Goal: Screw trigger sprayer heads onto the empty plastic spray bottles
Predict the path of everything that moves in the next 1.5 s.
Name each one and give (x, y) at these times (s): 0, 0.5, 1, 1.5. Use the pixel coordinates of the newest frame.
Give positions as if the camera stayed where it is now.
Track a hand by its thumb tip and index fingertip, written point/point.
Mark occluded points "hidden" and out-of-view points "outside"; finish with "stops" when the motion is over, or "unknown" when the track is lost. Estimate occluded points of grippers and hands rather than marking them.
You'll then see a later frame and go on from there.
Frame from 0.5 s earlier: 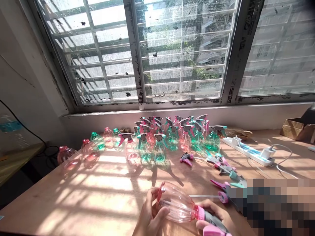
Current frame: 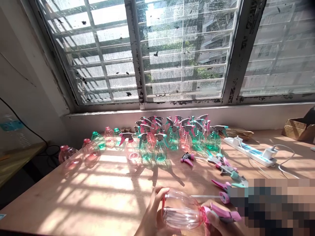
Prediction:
pink spray bottle with pink and gray trigger head: (184, 211) (192, 189) (179, 149) (173, 150)
left hand: outside/(168, 192) (178, 224)/(160, 183) (180, 228)/(177, 201) (181, 219)/(179, 204)

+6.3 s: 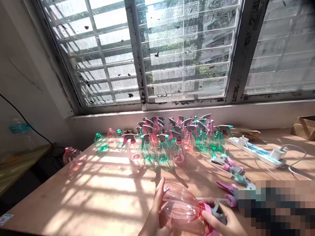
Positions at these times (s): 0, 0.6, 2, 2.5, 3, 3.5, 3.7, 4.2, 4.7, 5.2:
left hand: (175, 221)/(161, 181) (177, 222)/(162, 181) (177, 222)/(165, 182) (177, 222)/(165, 183) (177, 221)/(165, 181) (175, 216)/(165, 181) (174, 216)/(164, 182) (173, 213)/(164, 182) stops

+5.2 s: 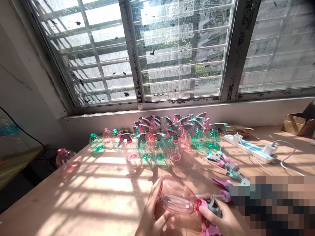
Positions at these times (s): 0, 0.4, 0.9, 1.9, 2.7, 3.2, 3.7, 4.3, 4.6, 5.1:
left hand: (170, 210)/(161, 181) (171, 211)/(162, 181) (167, 205)/(163, 187) (168, 207)/(163, 185) (170, 208)/(163, 184) (171, 209)/(168, 192) unknown
right hand: (198, 206)/(196, 204) (197, 208)/(196, 205) (197, 207)/(196, 204) (198, 207)/(198, 200) (201, 201)/(200, 198) (203, 198)/(202, 196) (202, 199)/(201, 197) (200, 201)/(200, 198) (201, 200)/(200, 198) (199, 204)/(198, 199)

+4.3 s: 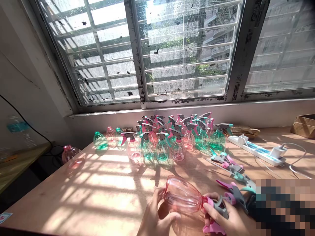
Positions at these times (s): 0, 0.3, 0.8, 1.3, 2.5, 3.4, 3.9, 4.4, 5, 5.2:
left hand: (175, 212)/(170, 190) (175, 208)/(171, 190) (172, 205)/(167, 184) stops

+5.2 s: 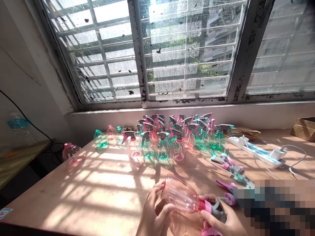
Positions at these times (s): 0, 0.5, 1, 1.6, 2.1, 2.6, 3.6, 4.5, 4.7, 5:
left hand: (170, 204)/(166, 184) (169, 202)/(166, 183) (170, 203)/(168, 186) (172, 204)/(169, 188) (172, 203)/(171, 190) (171, 200)/(171, 191) (172, 203)/(168, 185) (172, 205)/(167, 185) (171, 204)/(168, 187) (173, 206)/(167, 182)
right hand: (201, 208)/(201, 200) (200, 209)/(201, 200) (201, 208)/(200, 201) (205, 201)/(203, 200) (206, 201)/(204, 199) (204, 204)/(202, 200) (200, 209)/(200, 201) (201, 204)/(200, 201) unknown

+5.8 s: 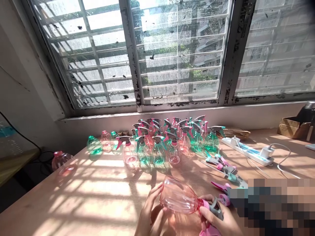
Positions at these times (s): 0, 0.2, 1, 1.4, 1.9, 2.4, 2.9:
left hand: (166, 205)/(165, 188) (168, 209)/(165, 191) (168, 208)/(166, 189) (167, 210)/(163, 190) (166, 209)/(162, 189) (164, 207)/(163, 190) (162, 203)/(166, 194)

